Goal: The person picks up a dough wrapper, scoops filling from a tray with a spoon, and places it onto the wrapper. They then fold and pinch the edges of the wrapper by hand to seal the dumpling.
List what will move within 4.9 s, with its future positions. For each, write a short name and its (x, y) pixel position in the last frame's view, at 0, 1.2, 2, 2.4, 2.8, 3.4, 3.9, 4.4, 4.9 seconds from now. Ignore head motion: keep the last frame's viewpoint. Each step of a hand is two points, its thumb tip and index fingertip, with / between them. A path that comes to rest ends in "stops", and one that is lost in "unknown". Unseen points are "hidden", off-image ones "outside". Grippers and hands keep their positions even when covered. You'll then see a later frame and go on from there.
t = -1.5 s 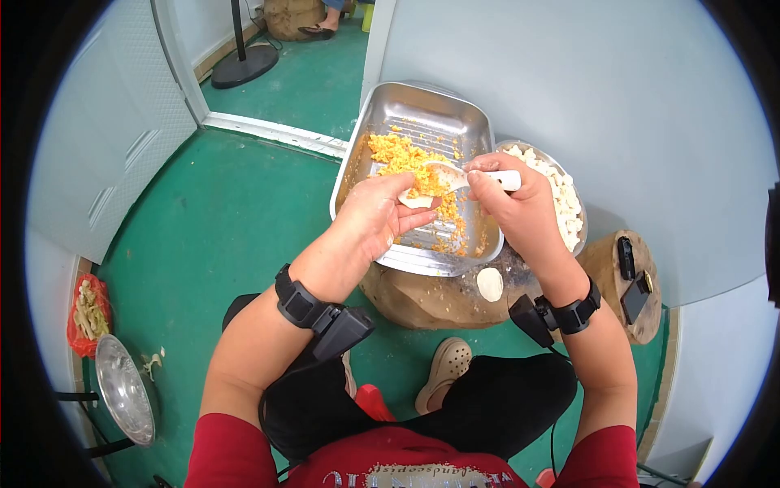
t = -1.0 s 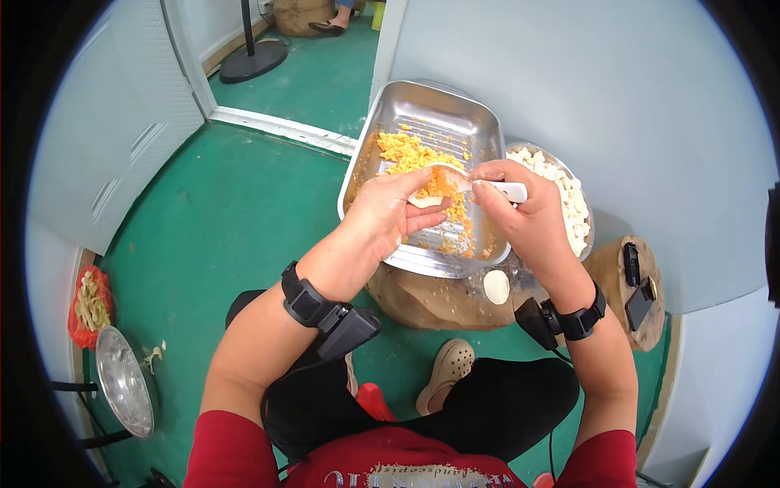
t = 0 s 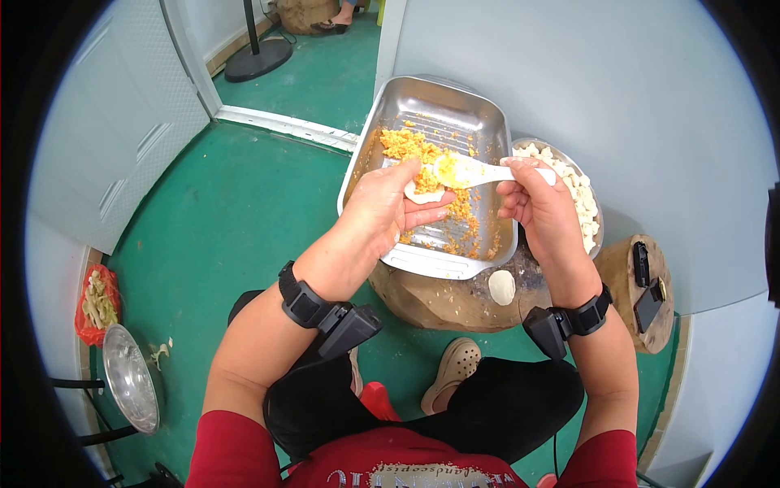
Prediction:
white plastic spoon: (485, 173) (472, 231) stops
dumpling wrapper with orange filling: (425, 185) (426, 184) (423, 183) (422, 181) (426, 184) (427, 187) (433, 195) (439, 199) (431, 194)
left hand: (421, 165)/(432, 169) (418, 168)/(431, 169) (418, 169)/(431, 168) (417, 168)/(430, 167) (416, 167)/(431, 166) (413, 167)/(435, 171) (427, 179)/(443, 178) (432, 182)/(451, 187) (425, 175)/(445, 178)
right hand: (519, 162)/(509, 166) (455, 194)/(457, 181) (465, 167)/(464, 159) (467, 176)/(461, 168) (458, 184)/(451, 173) (464, 187)/(457, 170) (461, 207)/(463, 196) (472, 189)/(474, 181) (457, 211)/(454, 194)

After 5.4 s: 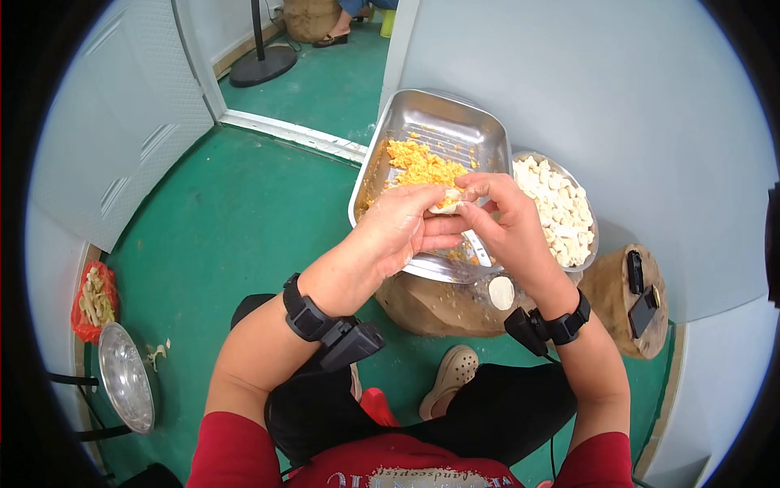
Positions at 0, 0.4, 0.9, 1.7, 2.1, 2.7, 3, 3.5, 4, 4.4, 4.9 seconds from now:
dumpling wrapper with orange filling: (448, 200) (456, 203) (458, 196) (485, 204) (472, 194) (463, 195) (463, 191) (453, 181) (456, 180) (457, 186) (457, 193)
left hand: (445, 188)/(460, 194) (470, 202)/(479, 209) (453, 191)/(465, 194) (489, 201)/(496, 194) (477, 192)/(480, 190) (459, 187)/(464, 196) (456, 181)/(461, 189) (442, 169)/(449, 176) (447, 171)/(452, 176) (450, 178)/(456, 184) (454, 184)/(459, 190)
right hand: (467, 207)/(471, 199) (473, 205)/(472, 197) (486, 185)/(481, 179) (503, 205)/(490, 203) (493, 197)/(487, 197) (477, 187)/(473, 190) (481, 180)/(473, 188) (468, 192)/(463, 184) (477, 186)/(468, 184) stops

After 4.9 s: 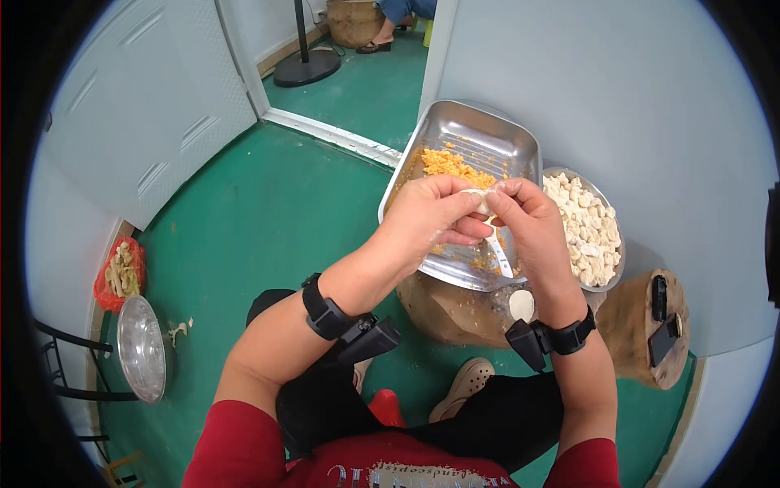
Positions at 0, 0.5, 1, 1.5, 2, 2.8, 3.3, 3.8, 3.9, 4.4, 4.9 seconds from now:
dumpling wrapper with orange filling: (479, 200) (480, 201) (477, 204) (482, 201) (477, 202) (480, 205) (481, 206) (483, 210) (481, 211) (487, 218) (479, 215)
left hand: (477, 191)/(482, 198) (479, 195)/(483, 199) (483, 201)/(481, 201) (480, 197)/(483, 198) (488, 200)/(488, 200) (493, 209)/(498, 220) (492, 213)/(502, 221) (495, 218)/(501, 227) (495, 219)/(501, 230) (500, 229)/(505, 238) (501, 236)/(505, 245)
right hand: (495, 193)/(489, 193) (496, 196)/(491, 201) (491, 198)/(489, 198) (499, 191)/(494, 193) (493, 195)/(491, 197) (491, 201)/(491, 199) (491, 203)/(495, 202) (492, 207)/(497, 204) (491, 209)/(498, 205) (494, 211)/(500, 207) (497, 224)/(505, 220)

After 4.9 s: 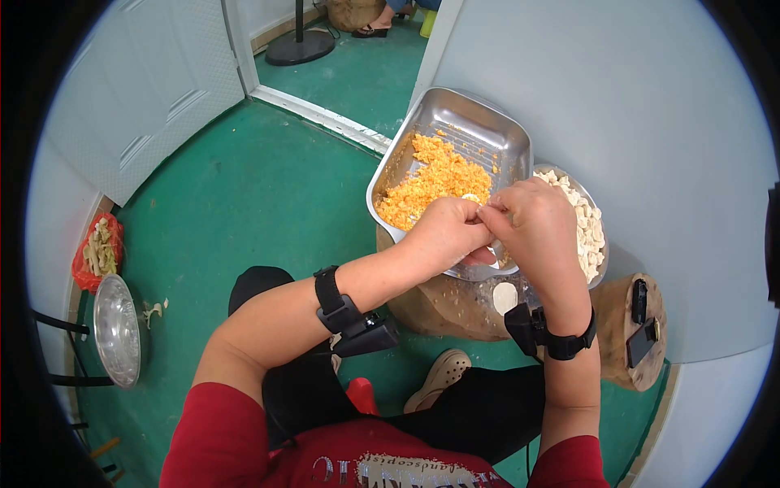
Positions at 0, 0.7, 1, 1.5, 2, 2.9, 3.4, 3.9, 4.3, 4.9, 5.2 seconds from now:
dumpling wrapper with orange filling: (473, 203) (493, 188) (491, 193) (491, 186) (488, 181) (484, 175) (484, 176) (485, 187) (479, 190) stops
left hand: (494, 226)/(497, 235) (489, 190)/(498, 198) (492, 192)/(499, 199) (486, 180)/(492, 185) (486, 178)/(488, 179) (482, 172)/(484, 175) (484, 174)/(486, 177) (490, 182)/(492, 187) (492, 185)/(487, 181) (496, 198)/(490, 186) (493, 195)/(490, 196)
right hand: (492, 212)/(500, 209) (510, 178)/(505, 178) (506, 184)/(504, 185) (509, 180)/(504, 183) (509, 181)/(504, 185) (508, 179)/(500, 181) (506, 178)/(500, 179) (507, 177)/(504, 177) (501, 181)/(498, 184) (496, 189)/(495, 188) (500, 185)/(500, 184)

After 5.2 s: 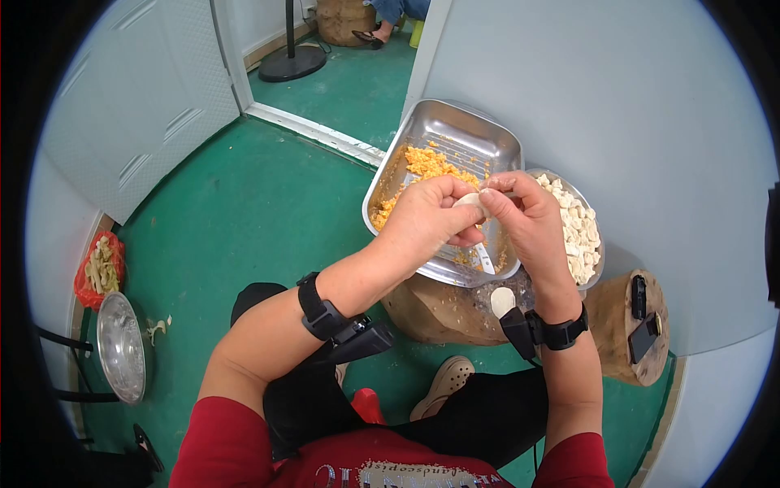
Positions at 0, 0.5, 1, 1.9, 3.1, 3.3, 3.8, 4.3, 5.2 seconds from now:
dumpling wrapper with orange filling: (470, 204) (469, 205) (472, 186) (468, 190) (469, 184) (468, 185) (467, 188) (467, 192) (475, 202)
left hand: (482, 203)/(480, 204) (483, 210)/(481, 207) (468, 185)/(471, 189) (468, 187)/(470, 192) unknown

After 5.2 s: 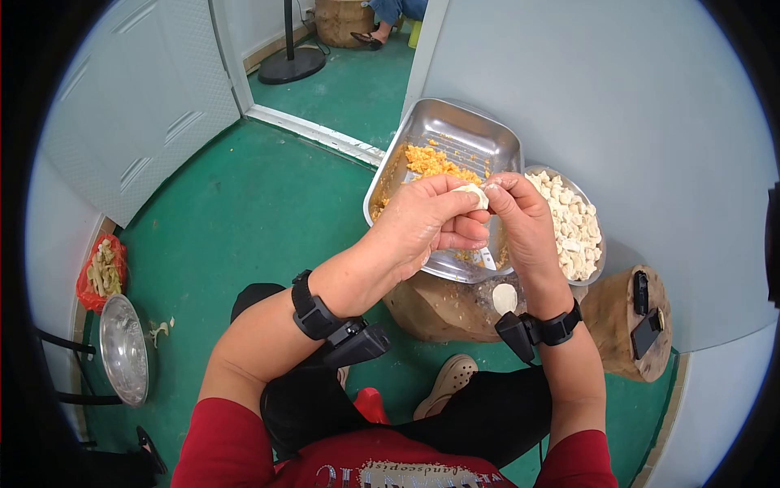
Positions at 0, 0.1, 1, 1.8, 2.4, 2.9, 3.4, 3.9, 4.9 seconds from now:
dumpling wrapper with orange filling: (474, 196) (474, 197) (471, 196) (479, 202) (480, 208) (478, 213) (481, 212) (485, 217) (480, 219)
left hand: (474, 192)/(478, 199) (474, 193)/(478, 199) (479, 196)/(477, 201) (479, 197)/(479, 206) (483, 205)/(483, 207) (484, 213)/(481, 211) (482, 204)/(482, 209) (484, 210)/(487, 212) (487, 217)/(480, 209)
right hand: (493, 189)/(485, 187) (491, 189)/(486, 188) (490, 195)/(485, 192) (501, 190)/(491, 189) (497, 197)/(485, 193) (495, 204)/(486, 201) (500, 198)/(487, 196) (503, 198)/(488, 196) (492, 207)/(485, 208)

